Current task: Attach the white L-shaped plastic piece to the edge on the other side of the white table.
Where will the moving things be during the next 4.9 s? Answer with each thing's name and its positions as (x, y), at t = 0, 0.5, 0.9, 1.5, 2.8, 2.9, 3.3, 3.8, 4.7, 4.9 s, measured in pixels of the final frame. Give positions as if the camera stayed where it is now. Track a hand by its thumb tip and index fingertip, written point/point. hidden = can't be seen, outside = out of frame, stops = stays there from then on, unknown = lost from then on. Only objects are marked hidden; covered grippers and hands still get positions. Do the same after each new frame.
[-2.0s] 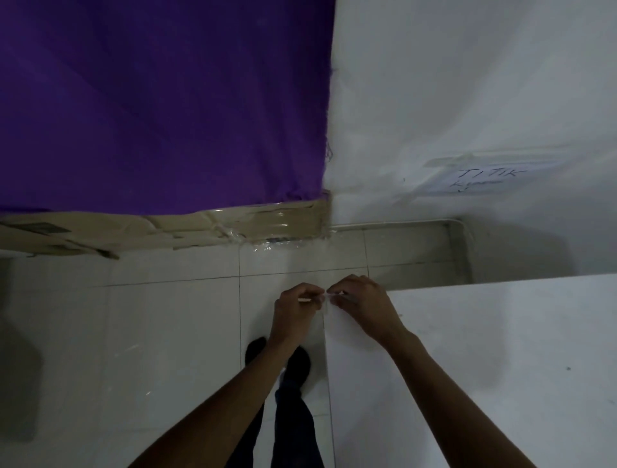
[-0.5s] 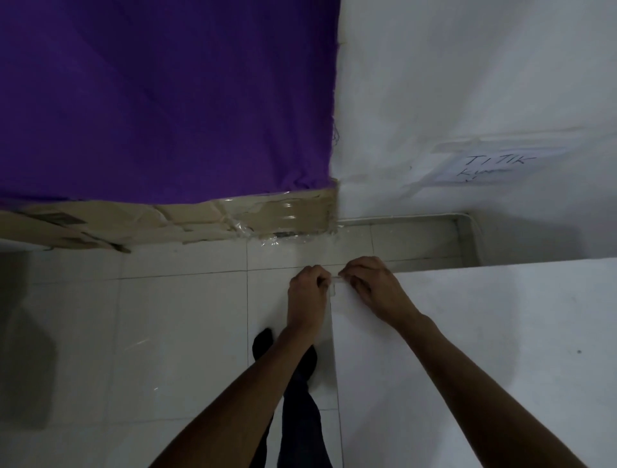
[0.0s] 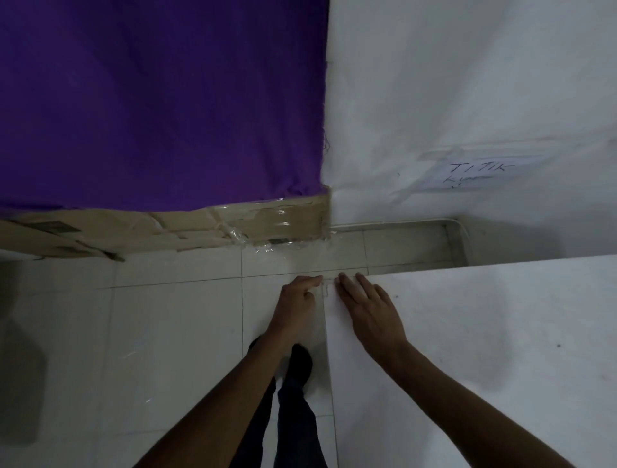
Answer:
left hand: (301, 294)/(321, 276) (305, 292)/(320, 273) (308, 297)/(326, 275) (316, 293)/(323, 276) (320, 288)/(331, 289) (322, 287)/(331, 281) (321, 290)/(332, 283) (310, 271)/(325, 281) (318, 303)/(322, 305) (312, 355)/(324, 362)
right hand: (355, 308)/(341, 275) (347, 303)/(335, 272) (342, 315)/(326, 279) (342, 322)/(325, 285) (342, 307)/(337, 273) (344, 314)/(331, 280) (341, 316)/(329, 281) (346, 306)/(340, 272) (373, 386)/(384, 348) (387, 445)/(403, 412)

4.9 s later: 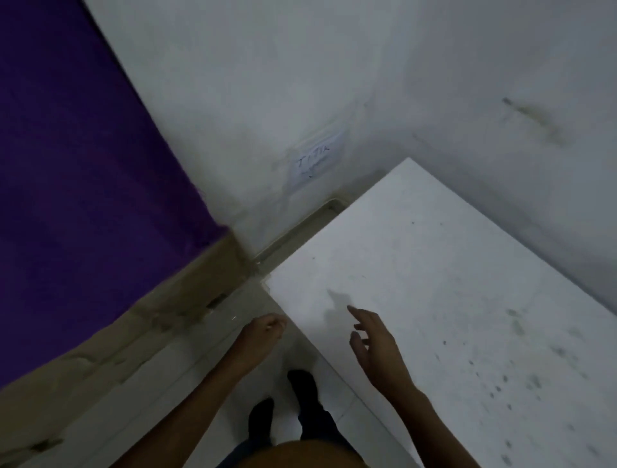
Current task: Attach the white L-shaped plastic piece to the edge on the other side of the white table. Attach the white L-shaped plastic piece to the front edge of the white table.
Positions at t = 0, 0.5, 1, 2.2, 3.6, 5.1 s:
left hand: (280, 323)/(291, 321) (382, 422)/(401, 431) outside outside outside outside
right hand: (353, 331)/(349, 306) outside outside unknown

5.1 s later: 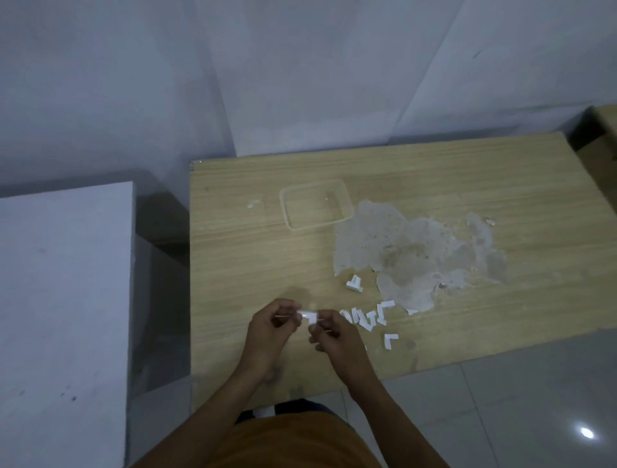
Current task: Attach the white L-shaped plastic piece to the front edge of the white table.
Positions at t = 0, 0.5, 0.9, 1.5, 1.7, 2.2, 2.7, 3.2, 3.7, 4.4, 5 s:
translucent L-shaped corner guard: (309, 317) (298, 301) (314, 310) (365, 317) (383, 334) (393, 344) (376, 339) (367, 334) (363, 323) (363, 322) (363, 346)
white adhesive backing strip: hidden hidden (306, 296) (330, 316) (338, 331) (338, 345) stops
white adhesive backing strip: hidden hidden hidden hidden hidden hidden hidden hidden hidden (339, 318) (329, 336)
left hand: (297, 317)/(300, 309) (292, 289)/(295, 284) (301, 300)/(304, 298) (319, 315)/(319, 315) (328, 328)/(330, 330) (349, 321)/(358, 318) (358, 327)/(369, 318) (355, 325)/(360, 314) (346, 322)/(354, 307) (335, 313)/(339, 315) (324, 334)/(331, 328)
right hand: (313, 325)/(311, 320) (307, 296)/(299, 292) (317, 304)/(310, 295) (359, 308)/(354, 301) (375, 325)/(373, 321) (382, 340)/(378, 328) (362, 328)/(357, 322) (358, 321)/(349, 316) (355, 316)/(346, 310) (359, 310)/(352, 307) (358, 334)/(351, 336)

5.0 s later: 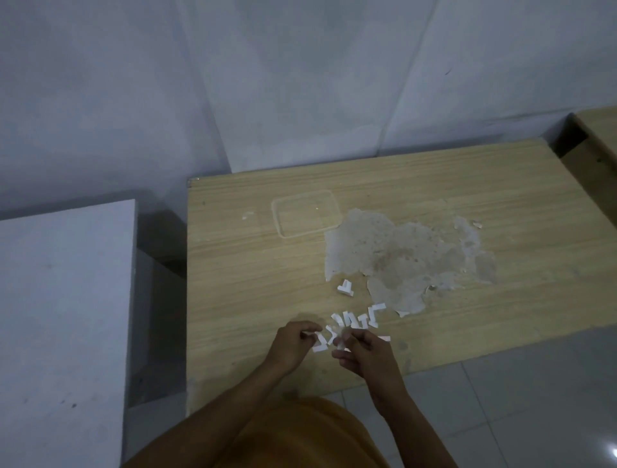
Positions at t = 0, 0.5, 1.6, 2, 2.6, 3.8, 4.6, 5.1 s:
translucent L-shaped corner guard: (342, 337) (295, 331) outside outside outside outside outside outside
left hand: (314, 335)/(321, 330) (297, 341)/(296, 322) outside outside outside outside outside outside
right hand: (344, 332)/(338, 334) (294, 326)/(291, 314) outside outside outside outside outside outside

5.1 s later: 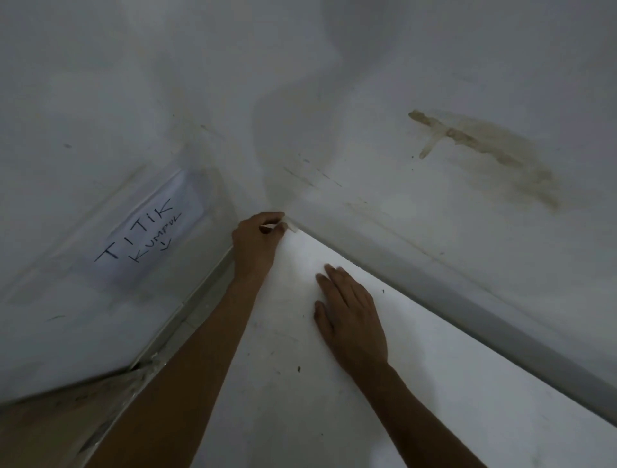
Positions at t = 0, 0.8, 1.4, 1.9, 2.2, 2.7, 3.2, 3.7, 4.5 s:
left hand: (280, 222)/(280, 213) (275, 220)/(277, 212) (278, 218)/(281, 215) (272, 221)/(280, 213) (271, 223)/(280, 214) (257, 203)/(285, 213) (254, 197)/(283, 214) stops
right hand: (319, 302)/(323, 276) (319, 302)/(323, 277) (318, 302)/(322, 274) (315, 302)/(321, 276) (322, 292)/(323, 270) (305, 252)/(296, 220) (312, 252)/(297, 220) (306, 247)/(291, 215) (296, 256)/(275, 220)

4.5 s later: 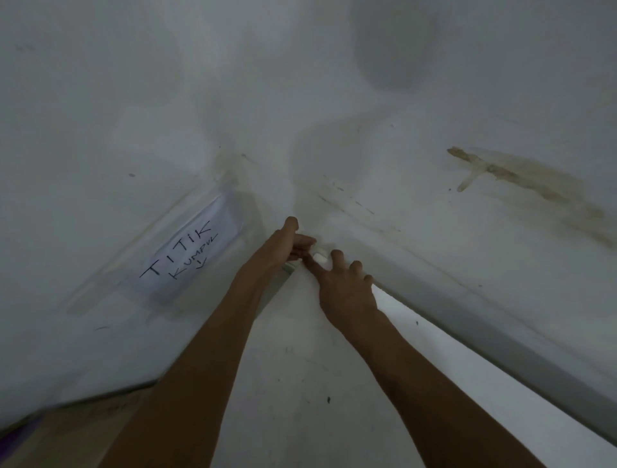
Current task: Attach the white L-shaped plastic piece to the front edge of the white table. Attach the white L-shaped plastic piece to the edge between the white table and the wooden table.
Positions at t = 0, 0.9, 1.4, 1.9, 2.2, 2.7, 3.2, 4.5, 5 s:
left hand: (292, 222)/(317, 240) (299, 236)/(311, 246) (310, 246)/(310, 249) (326, 379)/(326, 346) outside unknown
right hand: (328, 282)/(308, 246) (338, 278)/(329, 246) (336, 285)/(331, 251) (363, 411)/(367, 359) outside unknown

